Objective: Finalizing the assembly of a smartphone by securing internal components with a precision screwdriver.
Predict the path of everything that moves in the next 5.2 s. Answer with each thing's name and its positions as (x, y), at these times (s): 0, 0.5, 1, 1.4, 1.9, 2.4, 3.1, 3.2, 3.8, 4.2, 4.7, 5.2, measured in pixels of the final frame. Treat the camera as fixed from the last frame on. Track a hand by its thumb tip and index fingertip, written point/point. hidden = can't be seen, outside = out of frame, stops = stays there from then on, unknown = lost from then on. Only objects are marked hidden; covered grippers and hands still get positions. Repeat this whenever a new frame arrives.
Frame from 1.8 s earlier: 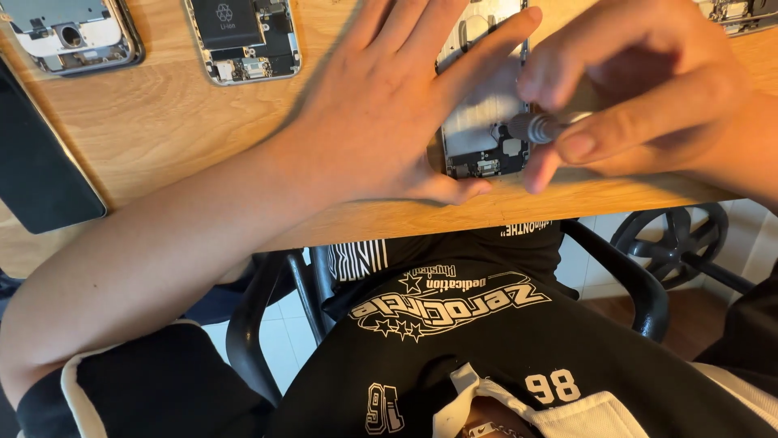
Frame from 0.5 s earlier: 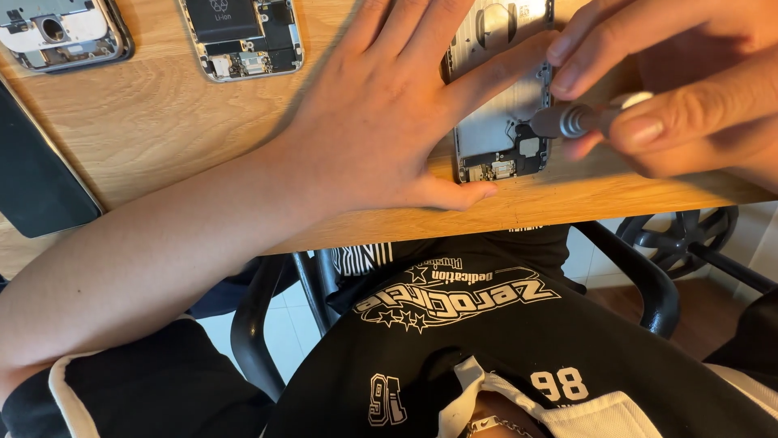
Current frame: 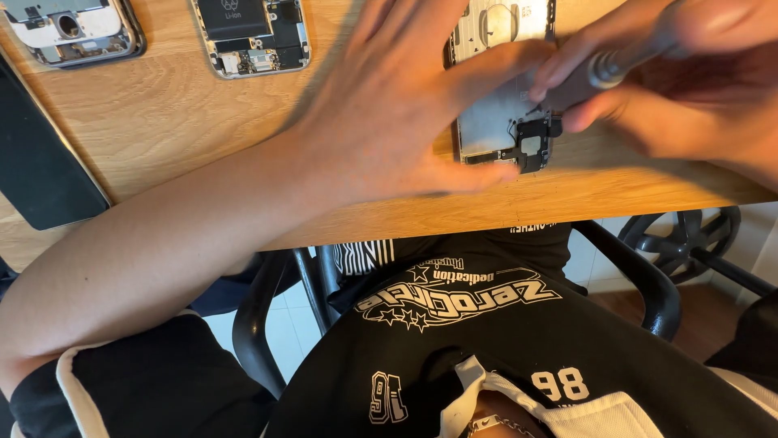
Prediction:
gray precision screwdriver: (605, 69) (636, 49) (565, 132) (576, 149) (578, 153) (568, 139) (575, 155) (560, 148) (614, 88) (601, 104) (589, 127) (603, 147)
left hand: (511, 180)/(543, 47) (506, 79)/(509, 63) (492, 107)/(517, 33) (494, 103)/(515, 33) (495, 104)/(517, 34) (491, 98)/(512, 31) (493, 104)/(514, 37) (492, 103)/(514, 39) (523, 133)/(523, 88) (513, 89)/(499, 84) (494, 61)/(479, 67) (507, 170)/(540, 72)
right hand: (561, 112)/(587, 101) (594, 91)/(605, 46) (578, 156)/(553, 135) (616, 193)/(581, 126) (609, 210)/(587, 192) (577, 147)/(605, 152) (620, 195)/(594, 182) (593, 183)/(586, 173) (570, 130)/(565, 97) (605, 139)/(582, 107) (632, 167)/(620, 148) (655, 205)/(589, 123)

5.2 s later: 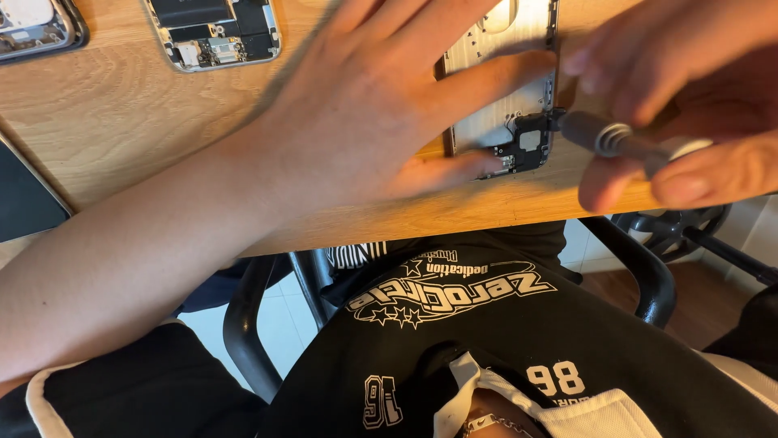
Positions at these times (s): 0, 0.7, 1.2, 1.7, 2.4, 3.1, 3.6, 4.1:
gray precision screwdriver: (610, 140) (595, 130) (588, 134) (597, 135) (597, 128) (594, 71) (601, 69) (603, 121)
left hand: (504, 165)/(542, 56) (503, 185)/(552, 57) (504, 191)/(550, 51) (505, 188)/(556, 57) (503, 192)/(562, 46) (478, 192)/(555, 33) (479, 190)/(551, 34) (474, 190)/(544, 34)
right hand: (665, 205)/(595, 113) (621, 188)/(628, 164) (630, 156)/(627, 170) (651, 191)/(611, 127) (643, 156)/(650, 149) (592, 114)/(621, 37) (592, 112)/(632, 39) (613, 174)/(625, 145)

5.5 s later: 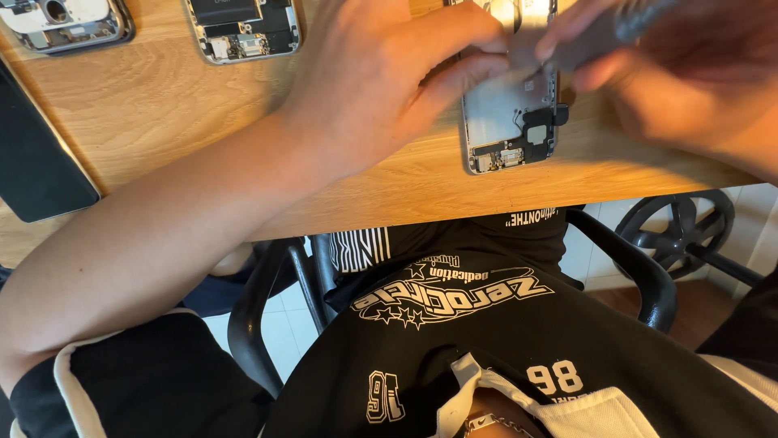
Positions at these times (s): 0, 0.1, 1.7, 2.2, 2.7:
gray precision screwdriver: (630, 21) (593, 75) (543, 156) (563, 184) (551, 165)
right hand: (576, 78)/(567, 76) (578, 105)/(613, 58) (584, 196)/(548, 156) (598, 233)/(542, 183) (605, 199)/(552, 148)

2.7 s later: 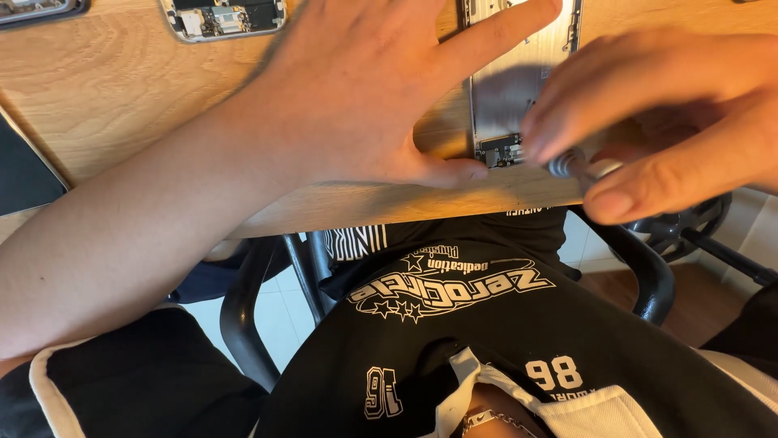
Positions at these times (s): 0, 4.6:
right hand: (626, 202)/(570, 143) (641, 199)/(623, 185)

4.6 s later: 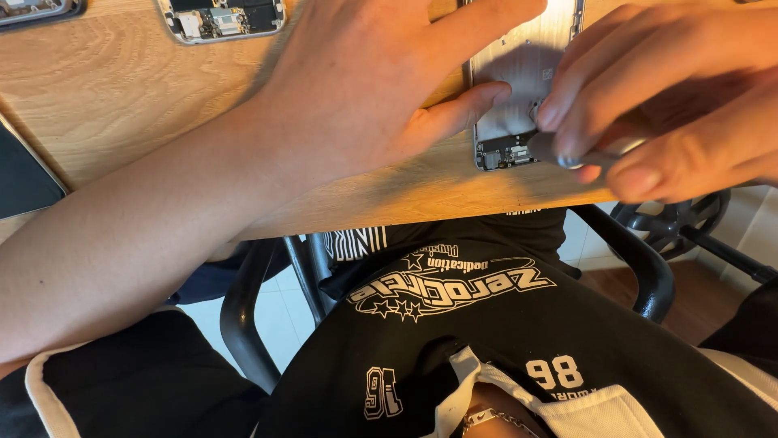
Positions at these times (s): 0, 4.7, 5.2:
gray precision screwdriver: (568, 155) (522, 166) (522, 172)
right hand: (635, 201)/(616, 188) (578, 208)/(558, 198) (571, 225)/(540, 142)

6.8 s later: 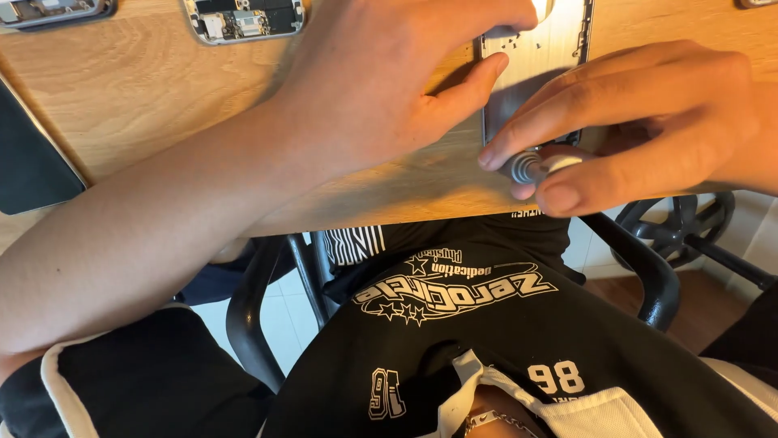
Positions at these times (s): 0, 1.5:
gray precision screwdriver: (526, 168) (542, 178)
left hand: (498, 57)/(513, 23) (505, 64)/(533, 13)
right hand: (548, 214)/(544, 196) (574, 213)/(557, 197)

